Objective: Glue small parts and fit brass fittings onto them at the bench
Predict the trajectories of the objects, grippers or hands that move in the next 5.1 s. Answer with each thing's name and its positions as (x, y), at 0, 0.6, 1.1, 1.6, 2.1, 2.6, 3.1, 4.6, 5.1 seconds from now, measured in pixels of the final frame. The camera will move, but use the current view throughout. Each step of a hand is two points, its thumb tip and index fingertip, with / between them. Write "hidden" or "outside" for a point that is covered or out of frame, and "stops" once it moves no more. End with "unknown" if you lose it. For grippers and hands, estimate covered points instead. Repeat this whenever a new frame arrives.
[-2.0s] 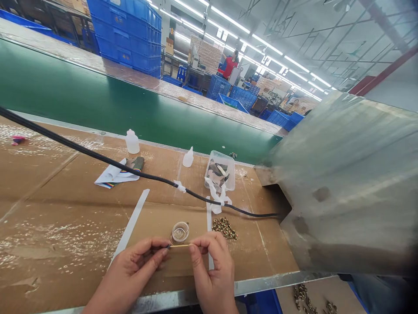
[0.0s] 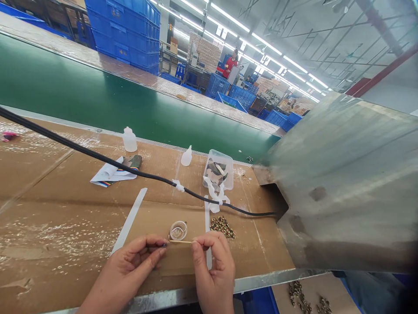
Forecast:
small dark part: (165, 245) hidden hidden (171, 258) (171, 259) (172, 264) (171, 263) (178, 275) (179, 275)
small brass fitting: hidden hidden hidden hidden hidden (214, 238) (212, 252) (183, 273) (183, 273)
right hand: (199, 243)/(193, 247) (228, 239)/(223, 239) (230, 234)/(226, 231) (225, 237)/(220, 237) (223, 243)/(217, 246) (225, 250)/(212, 244) (220, 253)/(214, 252) (184, 275)/(185, 278) (185, 275)/(184, 280)

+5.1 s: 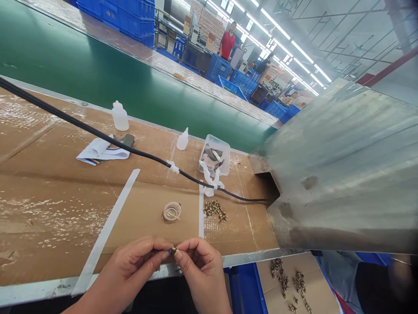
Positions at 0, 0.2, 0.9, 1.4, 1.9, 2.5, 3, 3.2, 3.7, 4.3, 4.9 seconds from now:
small dark part: (170, 251) (171, 252) (172, 254) (173, 255) (172, 256) (171, 257) (171, 254) (171, 254) (171, 258) stops
small brass fitting: (174, 249) (175, 250) (176, 252) (176, 253) (175, 255) (174, 256) (175, 253) (175, 253) (174, 257) stops
left hand: (166, 254)/(173, 254) (165, 257)/(173, 255) (165, 258)/(173, 256) (166, 256)/(174, 259) (166, 258)/(172, 262) (162, 258)/(172, 264) (166, 254)/(171, 261) (170, 254)/(174, 264) (166, 259)/(173, 269) stops
right hand: (177, 251)/(175, 255) (177, 251)/(176, 258) (180, 254)/(178, 261) (180, 254)/(177, 263) (179, 253)/(176, 263) (175, 257)/(174, 265) (176, 255)/(174, 263) (177, 254)/(174, 260) (180, 259)/(172, 265) stops

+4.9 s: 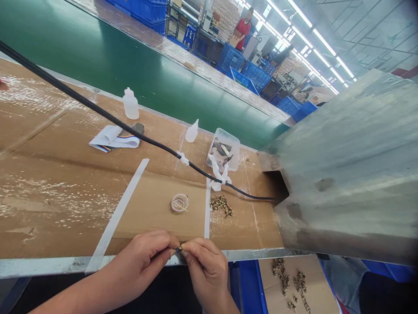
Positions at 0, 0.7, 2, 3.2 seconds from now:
left hand: (172, 247)/(177, 259) (174, 248)/(177, 260) (173, 248)/(178, 260) (174, 248)/(181, 245)

